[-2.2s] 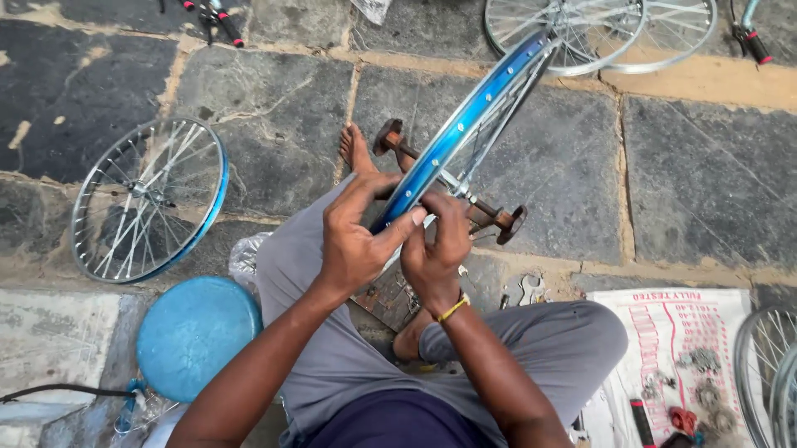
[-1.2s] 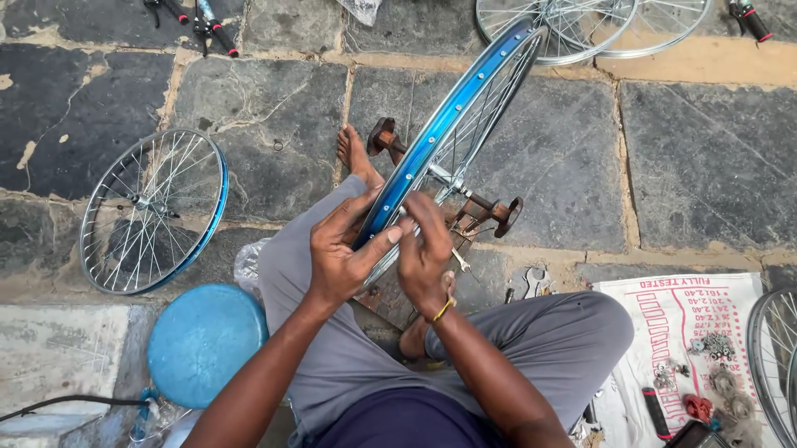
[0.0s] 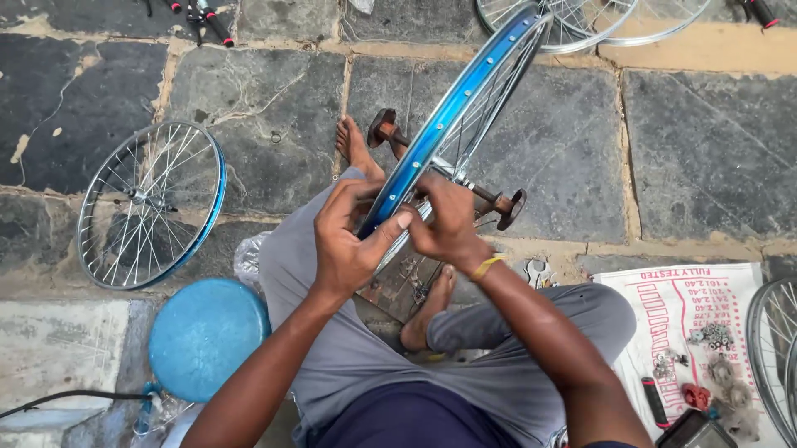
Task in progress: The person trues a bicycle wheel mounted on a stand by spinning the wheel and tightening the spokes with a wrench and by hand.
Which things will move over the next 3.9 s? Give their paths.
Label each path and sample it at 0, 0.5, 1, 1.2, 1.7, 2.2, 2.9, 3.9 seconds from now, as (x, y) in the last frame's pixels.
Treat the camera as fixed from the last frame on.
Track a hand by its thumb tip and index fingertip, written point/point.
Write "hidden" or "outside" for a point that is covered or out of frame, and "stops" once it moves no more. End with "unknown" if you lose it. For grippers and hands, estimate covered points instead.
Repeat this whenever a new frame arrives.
blue-rimmed bicycle wheel: (453, 134) (451, 129) (442, 131) (444, 143) (429, 161) (423, 168) stops
small round metal spoke wrench: (422, 209) (417, 212) (412, 215) (444, 183) hidden hidden hidden hidden
left hand: (406, 216)/(392, 194) (407, 214)/(390, 190) (402, 209)/(389, 169) (391, 219)/(374, 163) (335, 257)/(337, 244) (367, 282)/(362, 258) (381, 275)/(371, 269) (375, 281)/(360, 283)
right hand: (402, 211)/(400, 188) (398, 214)/(390, 166) (399, 213)/(407, 191) (443, 203)/(448, 191) (402, 256)/(430, 266) (400, 252)/(426, 269) stops

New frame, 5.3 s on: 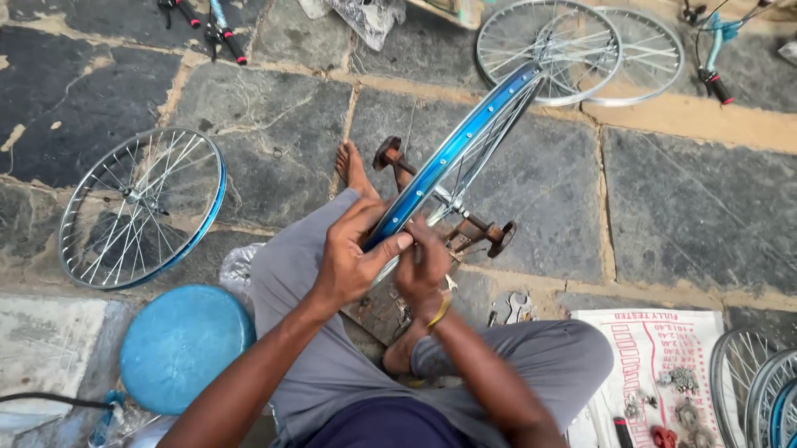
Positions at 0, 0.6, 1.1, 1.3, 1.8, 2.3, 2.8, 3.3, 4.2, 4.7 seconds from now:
blue-rimmed bicycle wheel: (451, 168) (460, 161) (489, 171) (467, 177) (470, 166) (465, 156) (469, 151) (469, 152) (447, 183) (445, 187)
small round metal spoke wrench: hidden hidden (458, 209) hidden hidden hidden (434, 239) (441, 212) hidden hidden
left hand: (408, 237)/(403, 209) (409, 231)/(392, 199) (424, 231)/(409, 195) (427, 202)/(419, 172) (411, 211)/(394, 178) (426, 222)/(420, 184) (433, 220)/(422, 187) (434, 216)/(411, 179) (336, 236)/(350, 233) (376, 298)/(365, 269)
right hand: (415, 240)/(422, 220) (398, 222)/(410, 208) (457, 219)/(462, 200) (438, 181)/(445, 161) (422, 207)/(408, 158) (424, 214)/(429, 196) (426, 223)/(440, 200) (419, 200)/(442, 197) (400, 274)/(420, 287) (399, 272)/(422, 293)

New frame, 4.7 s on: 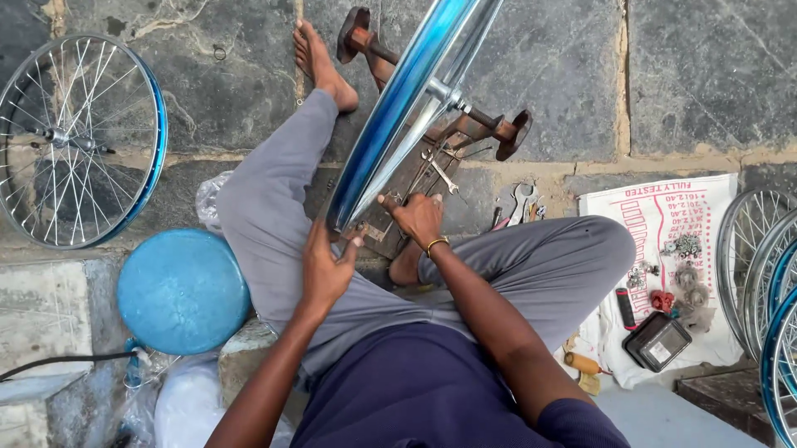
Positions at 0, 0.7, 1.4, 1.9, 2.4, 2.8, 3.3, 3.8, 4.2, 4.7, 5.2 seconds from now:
blue-rimmed bicycle wheel: (411, 93) (408, 96) (420, 94) (400, 92) (400, 87) (442, 55) (441, 59) (436, 62) (445, 72) (441, 68) (438, 55)
small round metal spoke wrench: hidden hidden hidden hidden (406, 190) (392, 146) hidden hidden hidden hidden hidden
left hand: (352, 239)/(333, 209) (357, 230)/(345, 222) (397, 171)/(368, 138) (365, 224)/(350, 216) (331, 226)/(317, 212) (377, 180)/(353, 128) (389, 151)/(359, 95) (382, 154)/(362, 112) (402, 157)/(388, 109) (403, 164)/(380, 118) (394, 161)/(357, 106)
right hand: (379, 198)/(410, 215) (380, 200)/(410, 216) (384, 198)/(411, 210) (377, 194)/(406, 208) (400, 204)/(407, 195) (383, 159)/(392, 132) (393, 142)/(394, 107) (380, 145)/(362, 80) (391, 159)/(409, 130) (390, 135)/(408, 119) (405, 116)/(403, 94)

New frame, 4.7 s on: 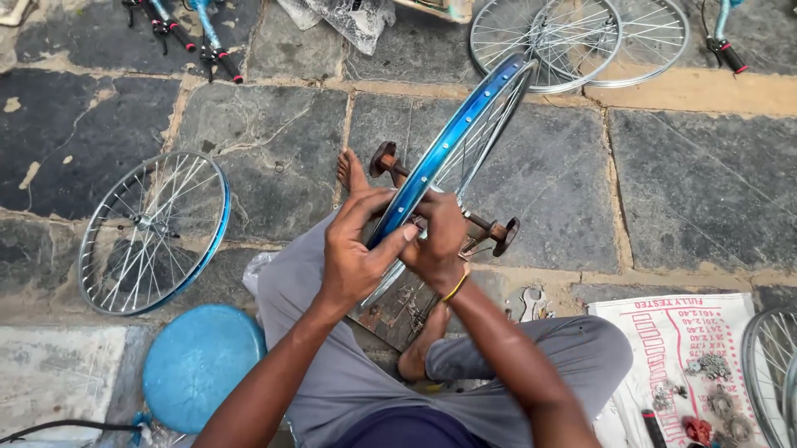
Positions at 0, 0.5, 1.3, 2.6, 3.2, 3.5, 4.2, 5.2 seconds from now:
blue-rimmed bicycle wheel: (448, 169) (446, 161) (455, 163) (446, 202) (446, 203) (446, 199) (449, 157) (437, 154)
small round metal spoke wrench: hidden hidden (407, 229) (408, 296) (377, 324) (379, 317) hidden (417, 216)
left hand: (414, 232)/(398, 198) (408, 230)/(383, 189) (404, 238)/(383, 211) (387, 272)/(372, 271) (389, 272)/(372, 271) (385, 270)/(375, 260) (394, 271)/(373, 232) (397, 232)/(374, 205)
right hand: (408, 214)/(421, 202) (419, 200)/(418, 184) (391, 224)/(403, 213) (406, 298)/(413, 290) (368, 317)/(376, 312) (367, 318)/(372, 304) (397, 259)/(386, 219) (405, 224)/(389, 192)

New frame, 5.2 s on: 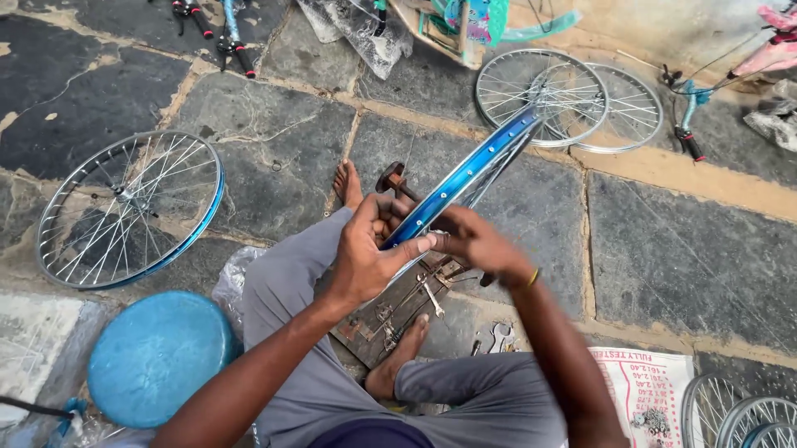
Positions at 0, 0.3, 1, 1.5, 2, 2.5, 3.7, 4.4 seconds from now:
small round metal spoke wrench: (437, 235) (437, 241) (439, 216) (430, 229) (444, 234) (446, 224) (437, 241) (442, 241)
left hand: (428, 243)/(409, 215) (435, 247)/(422, 210) (429, 237)/(416, 204) (428, 238)/(418, 210) (435, 241)/(420, 213) (434, 248)/(426, 209) (432, 245)/(419, 220) (436, 246)/(422, 210)
right hand: (426, 240)/(413, 208) (418, 233)/(439, 219) (433, 227)/(443, 210) (424, 230)/(437, 220) (429, 241)/(416, 198) (446, 228)/(467, 215) (425, 239)/(433, 216) (431, 240)/(446, 227)

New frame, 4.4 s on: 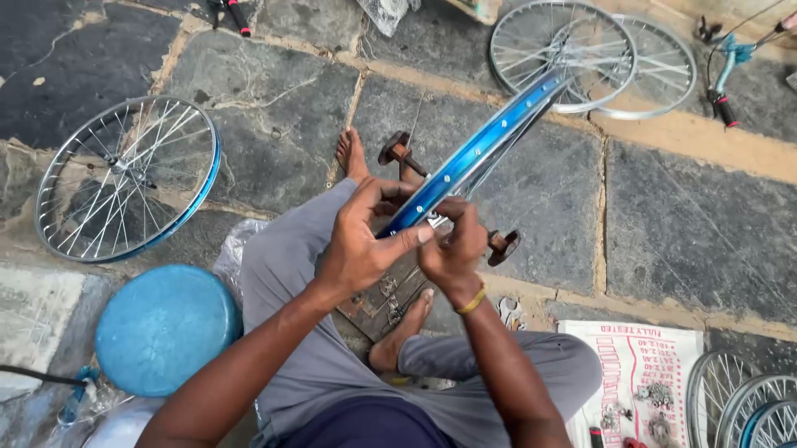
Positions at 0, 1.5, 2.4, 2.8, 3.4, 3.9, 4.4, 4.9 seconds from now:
blue-rimmed bicycle wheel: (473, 159) (434, 203) (446, 202) (479, 198) (436, 208) (452, 179) (445, 200) (454, 194)
small round metal spoke wrench: (437, 221) hidden hidden hidden hidden (383, 270) (396, 259) (411, 248)
left hand: (427, 232)/(412, 192) (371, 309)/(359, 289) (377, 297)/(359, 284) (496, 199)/(477, 165) (375, 304)/(365, 300) (381, 297)/(367, 253) (401, 261)/(386, 224) (411, 251)/(407, 220)
right hand: (425, 220)/(441, 206) (389, 284)/(413, 304) (389, 285)/(410, 307) (388, 287)/(412, 308) (390, 286)/(410, 306) (384, 285)/(390, 259) (402, 241)/(408, 218) (403, 251)/(414, 232)

